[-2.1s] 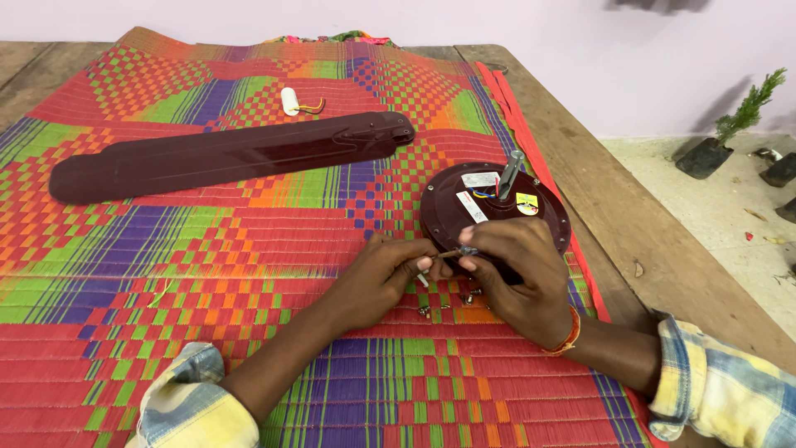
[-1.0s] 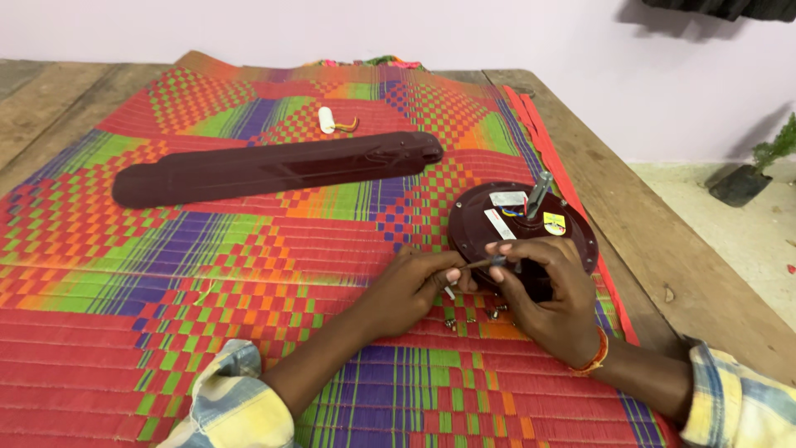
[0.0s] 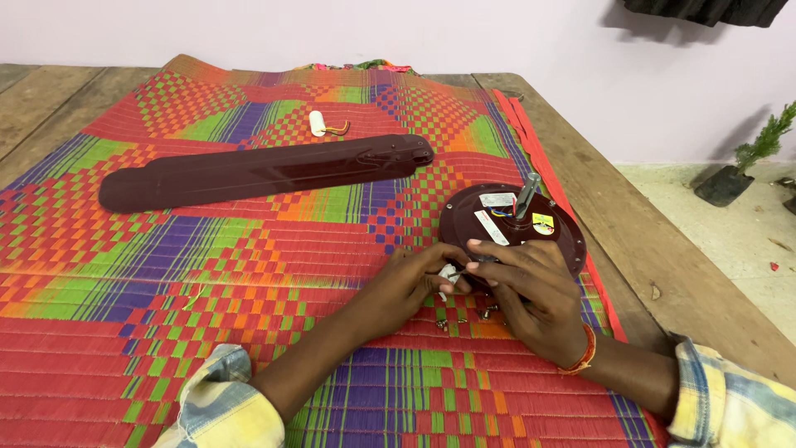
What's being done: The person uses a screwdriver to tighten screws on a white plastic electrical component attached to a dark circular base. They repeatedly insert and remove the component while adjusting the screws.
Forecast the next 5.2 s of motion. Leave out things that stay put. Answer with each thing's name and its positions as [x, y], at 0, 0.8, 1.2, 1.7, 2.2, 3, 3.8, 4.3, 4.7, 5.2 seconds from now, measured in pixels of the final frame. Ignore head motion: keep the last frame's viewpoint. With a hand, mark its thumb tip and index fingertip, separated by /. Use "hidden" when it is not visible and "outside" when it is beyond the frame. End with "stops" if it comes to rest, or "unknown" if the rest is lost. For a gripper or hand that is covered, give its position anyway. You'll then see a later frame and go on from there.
small screwdriver: [473, 268] [475, 274] [480, 271] [477, 267] [480, 271] [470, 312] stops
white plastic terminal block with ring: [448, 277] [445, 278] [445, 277] [445, 279] [444, 278] [447, 277] [435, 268] [429, 262] [427, 265] [420, 259]
left hand: [438, 277]/[467, 263] [440, 279]/[467, 261] [435, 280]/[457, 273] [437, 281]/[461, 272] [440, 281]/[460, 274] [446, 283]/[458, 276] [417, 296]/[436, 272] [426, 275]/[439, 254] [418, 274]/[440, 258] [408, 267]/[429, 251]
right hand: [490, 274]/[477, 265] [490, 281]/[481, 264] [493, 276]/[500, 267] [494, 271]/[492, 262] [494, 276]/[492, 259] [464, 289]/[469, 271] [465, 289]/[465, 278] [465, 291]/[464, 278] stops

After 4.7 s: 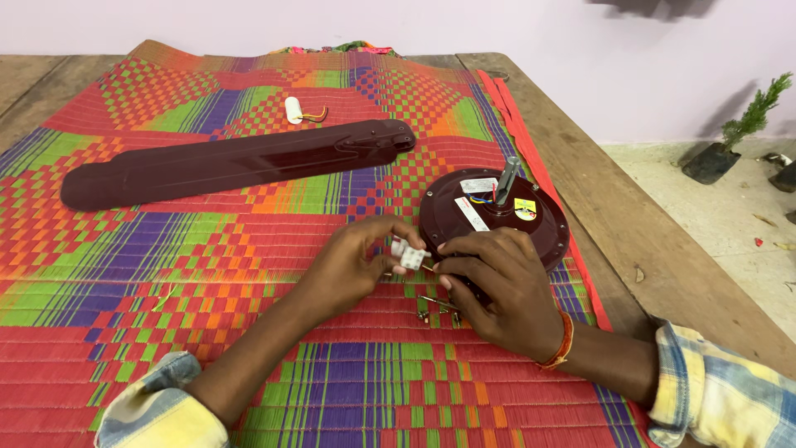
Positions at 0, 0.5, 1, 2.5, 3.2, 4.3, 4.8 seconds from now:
white plastic terminal block with ring: [408, 254] [401, 248] [380, 217] [320, 226] stops
small brass terminal insert: hidden [386, 273] [386, 273] [386, 273] hidden [402, 245] [407, 243]
left hand: [399, 263]/[421, 245] [389, 256]/[410, 239] [381, 229]/[387, 199] [308, 205]/[310, 192] [390, 281]/[392, 272] [399, 238]/[403, 241] [410, 246]/[408, 237]
right hand: [443, 281]/[444, 268] [442, 283]/[445, 271] [436, 289]/[441, 281] [436, 291]/[437, 283] [434, 296]/[436, 285] [441, 288]/[437, 239] [475, 295]/[468, 281]

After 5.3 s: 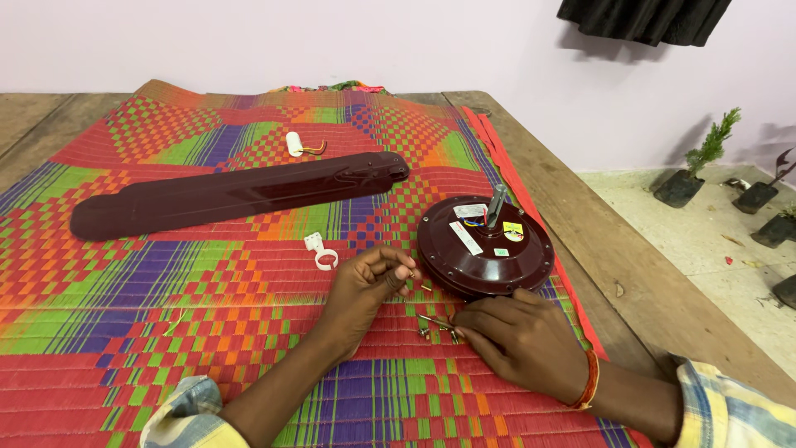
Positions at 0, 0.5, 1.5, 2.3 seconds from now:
small screwdriver: [448, 326] [444, 315] [466, 414] [446, 372]
right hand: [462, 336]/[458, 323] [465, 338]/[452, 320] [465, 410]/[466, 380] [454, 389]/[449, 370]

